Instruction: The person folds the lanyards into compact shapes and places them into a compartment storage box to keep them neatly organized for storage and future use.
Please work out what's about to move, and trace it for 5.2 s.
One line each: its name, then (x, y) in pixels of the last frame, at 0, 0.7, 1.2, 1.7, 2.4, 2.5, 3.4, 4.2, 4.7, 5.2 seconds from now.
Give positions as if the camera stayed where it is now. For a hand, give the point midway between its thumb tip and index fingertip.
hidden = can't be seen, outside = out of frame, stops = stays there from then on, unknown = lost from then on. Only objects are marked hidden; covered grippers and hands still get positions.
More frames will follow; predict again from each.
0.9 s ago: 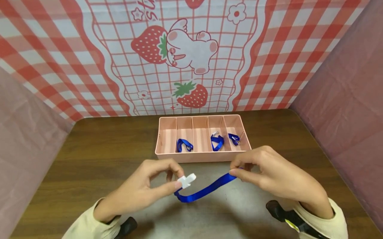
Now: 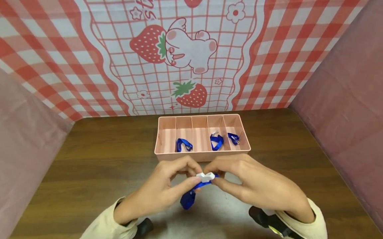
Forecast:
blue lanyard with white clip: (197, 187) (200, 185) (194, 178) (195, 175) (201, 183) (202, 185) (204, 191) (204, 193) (207, 201) (210, 202)
left hand: (206, 177) (206, 180) (209, 171) (205, 176) (205, 186) (203, 188) (182, 194) (166, 200) (168, 216) (175, 223)
right hand: (209, 177) (212, 176) (207, 169) (206, 169) (208, 182) (211, 185) (232, 189) (247, 188) (249, 187) (247, 184)

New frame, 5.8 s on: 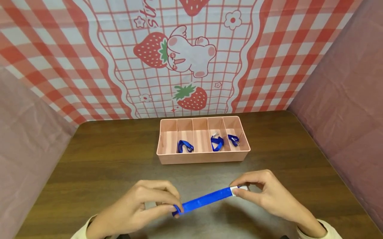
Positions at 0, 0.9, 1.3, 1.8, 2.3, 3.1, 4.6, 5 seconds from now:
blue lanyard with white clip: (207, 199) (208, 189) (205, 176) (199, 173) (207, 169) (207, 168) (206, 175) (206, 174)
left hand: (183, 207) (209, 188) (208, 177) (207, 170) (210, 171) (206, 166) (211, 165) (216, 177)
right hand: (237, 190) (213, 184) (207, 177) (207, 172) (211, 167) (220, 164) (219, 171) (217, 171)

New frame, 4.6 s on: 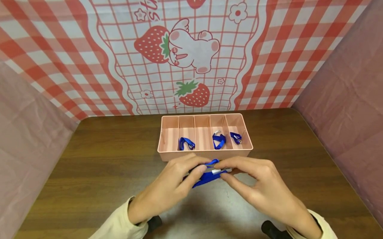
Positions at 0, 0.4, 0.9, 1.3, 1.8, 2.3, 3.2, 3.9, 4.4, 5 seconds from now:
blue lanyard with white clip: (208, 175) (208, 174) (207, 172) (211, 168) (214, 166) (214, 171) (212, 173) (208, 190) (205, 185) (200, 179)
left hand: (213, 165) (218, 178) (216, 173) (207, 174) (205, 172) (205, 178) (196, 178) (199, 205) (209, 190) (207, 176)
right hand: (221, 172) (219, 171) (226, 169) (234, 164) (238, 160) (237, 165) (238, 170) (226, 181) (212, 182) (208, 179)

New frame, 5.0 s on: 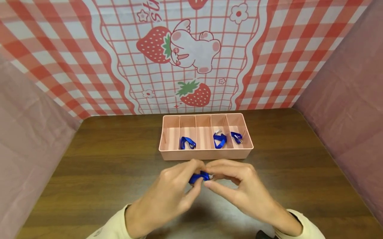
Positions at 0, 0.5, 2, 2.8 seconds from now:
blue lanyard with white clip: (200, 177) (201, 181) (167, 133) (173, 135)
left hand: (208, 174) (205, 184) (170, 133) (174, 135)
right hand: (208, 177) (212, 180) (200, 146) (230, 151)

